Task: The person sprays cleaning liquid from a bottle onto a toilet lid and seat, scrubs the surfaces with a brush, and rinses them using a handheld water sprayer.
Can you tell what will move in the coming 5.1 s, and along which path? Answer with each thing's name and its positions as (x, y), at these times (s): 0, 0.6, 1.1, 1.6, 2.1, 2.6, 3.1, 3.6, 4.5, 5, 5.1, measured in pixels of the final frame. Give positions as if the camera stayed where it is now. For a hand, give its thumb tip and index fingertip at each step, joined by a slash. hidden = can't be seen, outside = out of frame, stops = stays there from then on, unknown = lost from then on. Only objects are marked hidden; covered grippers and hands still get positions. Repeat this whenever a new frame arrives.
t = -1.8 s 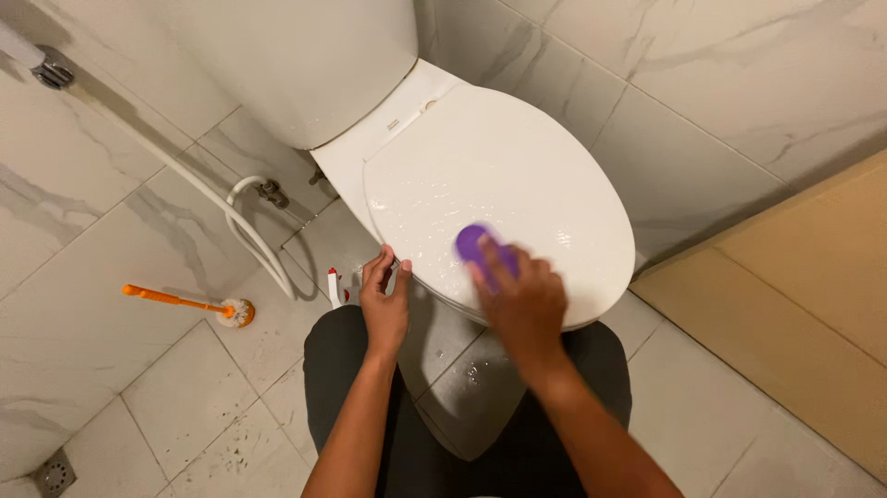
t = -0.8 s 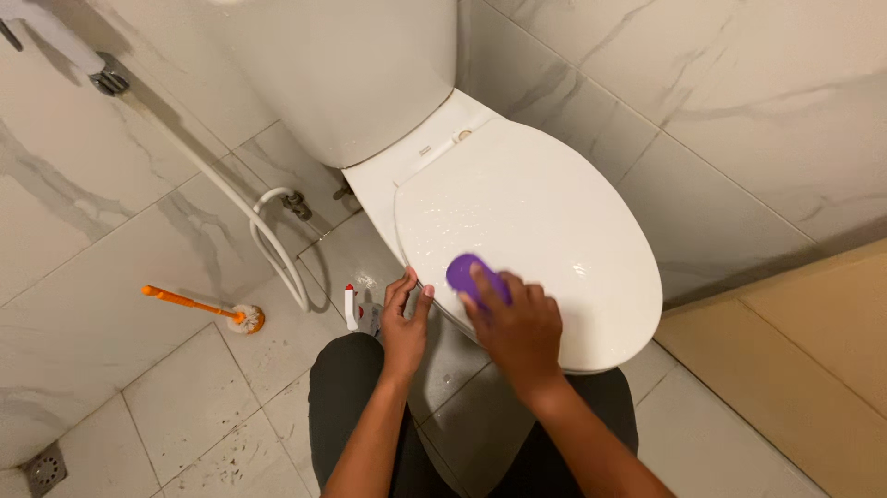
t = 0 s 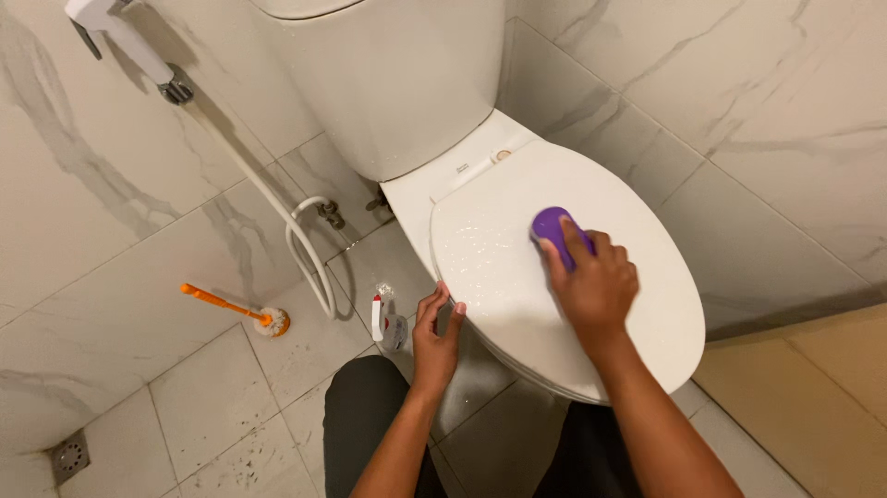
purple scrub brush: (563, 238) (523, 230) (499, 211) (477, 207) (453, 215) (438, 257) (422, 352) (429, 369) (425, 360) stops
left hand: (462, 306)/(449, 290) (454, 301)/(447, 283) (451, 295)/(443, 277) (451, 295)/(445, 279) (446, 290)/(442, 277) (382, 332)/(383, 322) (320, 380)/(322, 369) (357, 433)/(359, 427) (215, 445)/(233, 447) (40, 329)/(65, 339) (22, 219)/(35, 223)
right hand: (542, 250)/(559, 228) (510, 239)/(526, 210) (489, 220)/(502, 190) (469, 214)/(482, 186) (441, 223)/(454, 192) (425, 266)/(437, 239) (408, 355)/(440, 329) (417, 365)/(441, 354) (535, 471)/(538, 486) (610, 432)/(605, 432) (516, 343)/(518, 348)

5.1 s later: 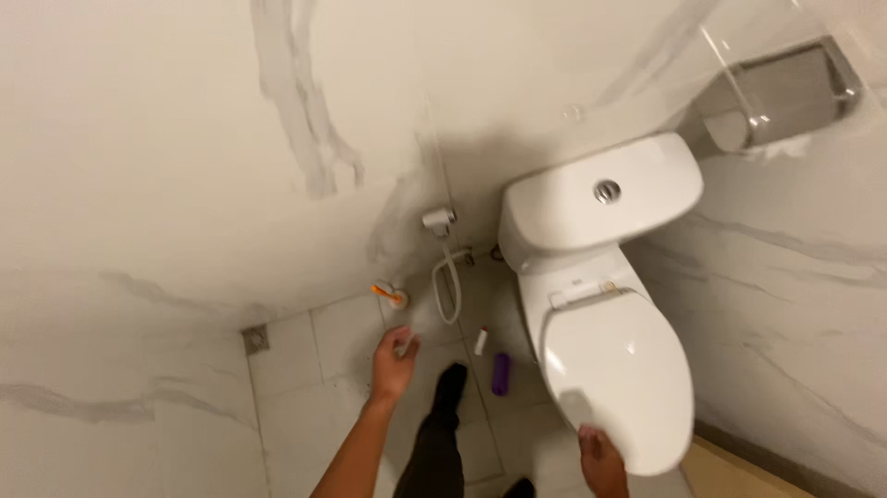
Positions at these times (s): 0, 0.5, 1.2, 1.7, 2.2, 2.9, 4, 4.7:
white handheld water sprayer: (439, 221) (445, 230) (474, 259) (559, 398) outside (575, 465) (599, 468) (596, 463)
left hand: (416, 338)/(409, 329) (454, 232)/(434, 220) (479, 263)/(473, 245) (565, 424)/(550, 390) outside (583, 492)/(582, 462) (596, 495)/(593, 478) (596, 490)/(590, 477)
right hand: (586, 433)/(583, 429) (554, 258)/(574, 229) (547, 262)/(551, 254) (582, 388)/(574, 404) outside outside/(633, 490) (656, 497)/(654, 472) (656, 496)/(653, 470)

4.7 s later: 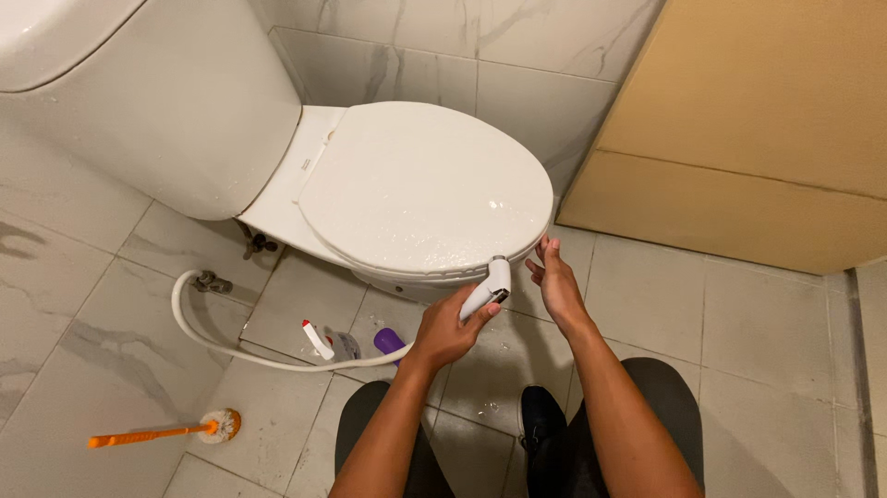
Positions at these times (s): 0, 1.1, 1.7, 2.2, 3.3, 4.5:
white handheld water sprayer: (486, 289) (504, 291) (478, 291) (460, 313) (430, 280) (398, 319)
left hand: (501, 303)/(487, 305) (514, 305)/(503, 304) (487, 305)/(479, 289) (468, 329)/(461, 311) (447, 297)/(438, 282) (410, 336)/(404, 319)
right hand: (561, 239)/(543, 234) (563, 230)/(545, 228) (548, 232)/(545, 231) (526, 242)/(527, 220) (519, 245)/(518, 223) (486, 254)/(494, 230)

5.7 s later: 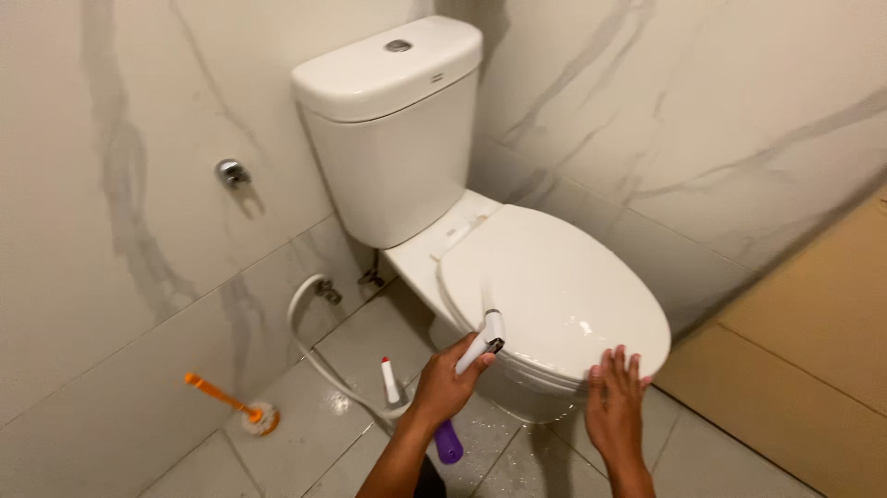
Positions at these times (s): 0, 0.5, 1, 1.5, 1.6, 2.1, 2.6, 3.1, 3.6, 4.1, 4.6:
white handheld water sprayer: (484, 342) (532, 345) (577, 371) (621, 380) (627, 381) (577, 374) (533, 367) (618, 410) (558, 376) (352, 199) (89, 44)
left hand: (490, 354)/(491, 336) (526, 361)/(523, 353) (558, 391)/(561, 373) (593, 402)/(594, 382) (599, 403)/(598, 384) (562, 394)/(558, 374) (526, 390)/(517, 371) (589, 439)/(587, 411) (542, 451)/(519, 412) (363, 352)/(349, 318) (193, 211)/(164, 202)
right hand: (596, 371)/(609, 348) (595, 369)/(608, 346) (652, 376)/(658, 364) (655, 371)/(660, 363) (656, 371)/(661, 363) (654, 372)/(661, 365) (660, 376)/(664, 367) (677, 384)/(668, 370) (680, 390)/(664, 376) outside (525, 240)/(526, 255)

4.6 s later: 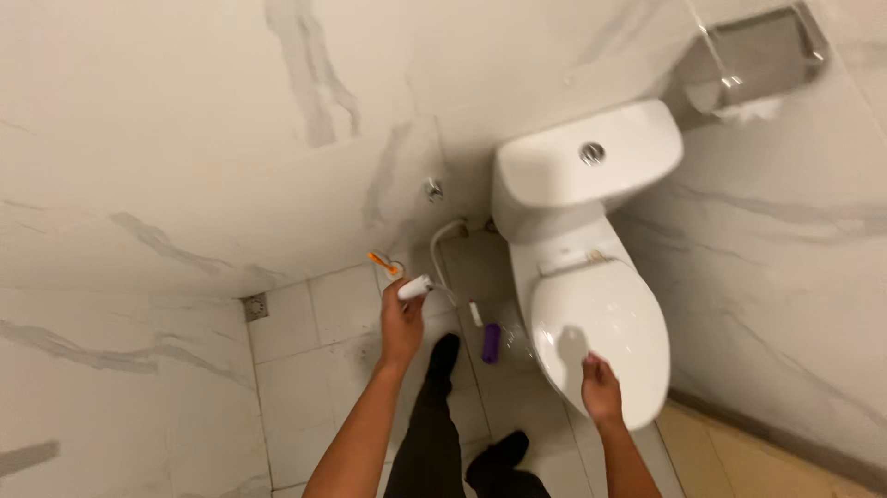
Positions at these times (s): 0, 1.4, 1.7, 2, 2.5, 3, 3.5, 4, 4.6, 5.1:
white handheld water sprayer: (414, 288) (437, 178) (443, 194) (473, 235) (399, 161) stops
white toilet lid: (600, 339) (600, 339) (600, 339) (600, 339) (600, 339) (600, 339) (600, 339) (572, 317) (579, 326) (592, 265)
left hand: (421, 295)/(410, 280) (437, 180)/(433, 155) (443, 198)/(439, 174) (470, 241)/(472, 224) (426, 244)/(404, 209) (449, 352)/(449, 333) (513, 366)/(516, 351) (522, 362)/(532, 348) (526, 359)/(533, 347) (517, 291)/(523, 282)
right hand: (588, 359)/(589, 355) (527, 204)/(546, 179) (530, 228)/(551, 205) (547, 289)/(573, 271) (504, 253)/(526, 229) (524, 418)/(516, 420) (582, 407)/(584, 407) (597, 399)/(602, 402) (605, 391)/(612, 392) (604, 376)/(614, 374)

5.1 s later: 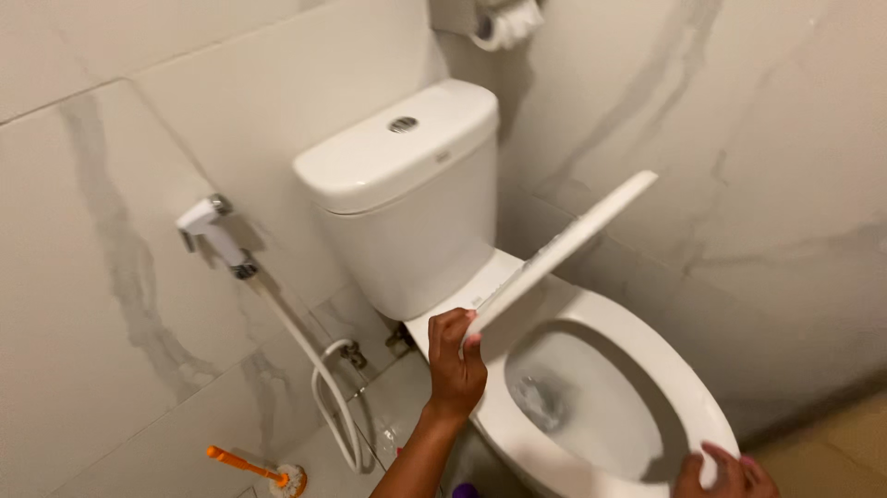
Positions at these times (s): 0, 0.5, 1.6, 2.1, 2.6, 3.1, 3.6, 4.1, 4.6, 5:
spray bottle with red nozzle: (417, 468) (417, 468) (417, 468) (416, 473) (394, 476) (440, 447) (481, 432) (469, 428) (470, 426) (456, 397)
white toilet lid: (554, 256) (465, 212) (472, 226) stops
left hand: (473, 334)/(474, 315) (392, 258)/(400, 257) (352, 432)/(349, 414) (426, 483)/(406, 466) (402, 468)/(395, 470) (449, 424)/(413, 398) (492, 389)/(477, 392) (476, 381)/(473, 390) (481, 383)/(475, 384) (470, 354)/(468, 361)

